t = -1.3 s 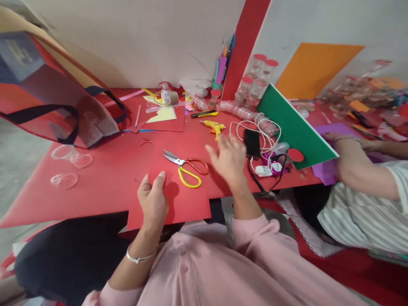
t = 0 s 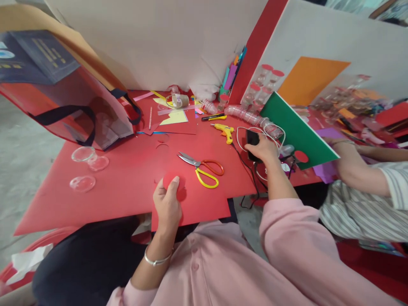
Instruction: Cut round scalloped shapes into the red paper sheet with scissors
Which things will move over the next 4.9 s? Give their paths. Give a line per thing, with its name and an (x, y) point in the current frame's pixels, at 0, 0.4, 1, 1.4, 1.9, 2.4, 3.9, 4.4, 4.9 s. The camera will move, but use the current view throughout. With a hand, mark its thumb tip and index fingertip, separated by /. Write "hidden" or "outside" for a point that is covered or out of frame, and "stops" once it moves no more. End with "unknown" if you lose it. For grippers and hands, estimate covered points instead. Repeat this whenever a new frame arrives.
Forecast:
scissors with yellow and red handles: (200, 167) (200, 167) (200, 167) (200, 167) (200, 167) (200, 167) (198, 167) (216, 168) (223, 177)
red paper circle: (173, 182) (176, 181) (186, 178) (177, 179) (181, 180) (177, 184) (175, 183) (189, 195) (200, 201)
black smartphone: (253, 143) (251, 145) (246, 150) (246, 150) (245, 148) (247, 145) (253, 135) stops
left hand: (179, 176)/(176, 178) (182, 177)/(178, 178) (192, 175)/(189, 181) (184, 178)/(180, 183) (188, 179)/(184, 183) (184, 183)/(180, 186) (183, 183)/(173, 180) (196, 197)/(179, 183) (210, 206)/(195, 187)

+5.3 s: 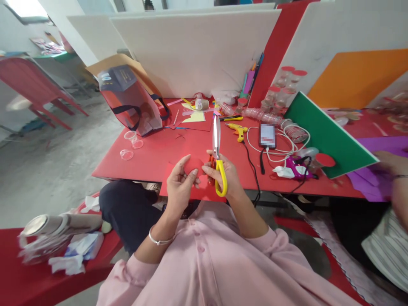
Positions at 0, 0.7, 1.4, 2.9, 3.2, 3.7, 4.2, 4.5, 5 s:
scissors with yellow and red handles: (217, 158) (222, 158) (212, 185) (211, 186) (222, 172) (221, 164) (221, 166) (225, 165) (215, 183)
red paper circle: (194, 167) (195, 169) (194, 169) (193, 171) (196, 171) (198, 175) (201, 176) (201, 169) (194, 167)
left hand: (199, 169)/(190, 156) (200, 169)/(189, 165) (197, 168)/(191, 172) (197, 170)/(190, 175) (199, 170)/(193, 176) (206, 177)/(198, 163) (200, 174)/(197, 168) (200, 169)/(199, 171) (196, 167)/(190, 173)
right hand: (201, 166)/(205, 150) (210, 161)/(208, 153) (208, 193)/(197, 183) (207, 192)/(197, 186) (206, 180)/(207, 168) (203, 174)/(205, 160) (206, 174)/(209, 161) (205, 170)/(210, 159) (211, 193)/(199, 179)

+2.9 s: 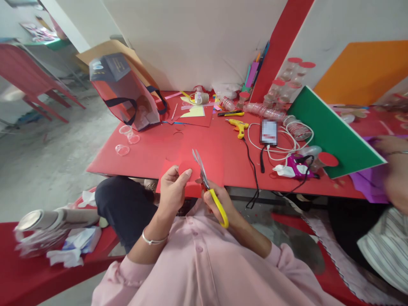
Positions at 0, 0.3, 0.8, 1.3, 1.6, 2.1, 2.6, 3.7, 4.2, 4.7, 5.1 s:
scissors with yellow and red handles: (207, 187) (219, 173) (219, 164) (219, 165) (222, 165) (211, 184) (209, 185) (209, 184) (220, 168) (232, 153) (226, 158)
red paper circle: (189, 170) (193, 170) (194, 173) (198, 175) (197, 168) (190, 166) (191, 168) (190, 168) (198, 170) (206, 162) (198, 171)
left hand: (193, 169)/(186, 174) (195, 169)/(189, 174) (203, 177)/(195, 161) (196, 173)/(194, 167) (196, 168)/(196, 169) (192, 166)/(186, 171) (193, 167)/(186, 174) (193, 167)/(186, 175) (202, 174)/(198, 174) (198, 172)/(197, 166) (196, 169)/(194, 175)
right hand: (203, 192)/(194, 184) (202, 180)/(205, 166) (199, 173)/(203, 158) (203, 173)/(206, 159) (202, 169)/(207, 157) (207, 194)/(196, 177) (204, 193)/(195, 180) (203, 193)/(195, 182) unknown

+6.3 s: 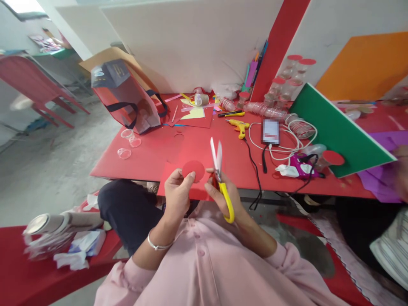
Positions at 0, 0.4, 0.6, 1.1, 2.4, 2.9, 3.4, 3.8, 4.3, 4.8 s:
scissors with yellow and red handles: (219, 179) (225, 162) (222, 162) (221, 178) (220, 167) (223, 165) (224, 165) (206, 183) stops
red paper circle: (193, 171) (199, 173) (192, 170) (186, 166) (194, 172) (194, 172) (195, 174) (185, 169) stops
left hand: (196, 170)/(190, 177) (203, 173)/(199, 177) (197, 168)/(192, 171) (191, 166)/(188, 166) (197, 171)/(196, 169) (199, 171)/(197, 172) (201, 174)/(199, 173) (191, 167)/(186, 171) (193, 168)/(189, 173) (193, 169)/(190, 174)
right hand: (204, 183)/(204, 172) (205, 169)/(211, 158) (205, 168)/(208, 160) (221, 175)/(206, 180) (201, 174)/(205, 160) (202, 170)/(208, 159) (204, 169)/(209, 159) (201, 184)/(191, 181) (196, 187)/(192, 184) (194, 188)/(191, 184)

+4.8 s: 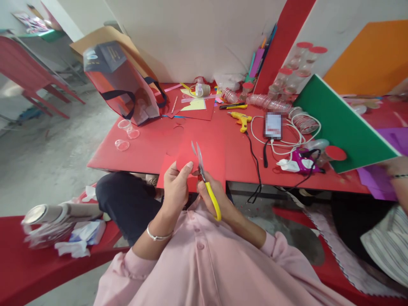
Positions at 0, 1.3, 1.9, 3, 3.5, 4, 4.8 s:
scissors with yellow and red handles: (205, 178) (219, 162) (219, 154) (204, 179) (204, 179) (203, 179) (220, 155)
red paper circle: (187, 162) (190, 163) (193, 164) (186, 162) (186, 162) (186, 163) (197, 166)
left hand: (194, 162)/(191, 167) (195, 162)/(193, 162) (196, 163)/(191, 165) (188, 159)/(181, 166) (189, 159)/(183, 167) (188, 159)/(182, 168) (198, 164)/(193, 168)
right hand: (195, 181)/(192, 177) (201, 168)/(203, 161) (197, 160)/(203, 148) (198, 184)/(192, 178) (197, 183)/(191, 179) (195, 184)/(191, 180) (199, 165)/(206, 153)

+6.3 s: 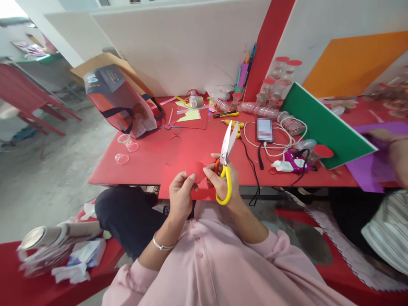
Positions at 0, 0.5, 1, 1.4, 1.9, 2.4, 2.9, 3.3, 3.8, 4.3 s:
scissors with yellow and red handles: (224, 162) (214, 183) stops
left hand: (197, 173)/(192, 179) (192, 167)/(183, 175) (203, 168)/(198, 178) (199, 168)/(194, 178) stops
right hand: (202, 168)/(209, 157) (207, 189)/(202, 175) (209, 189)/(198, 181) stops

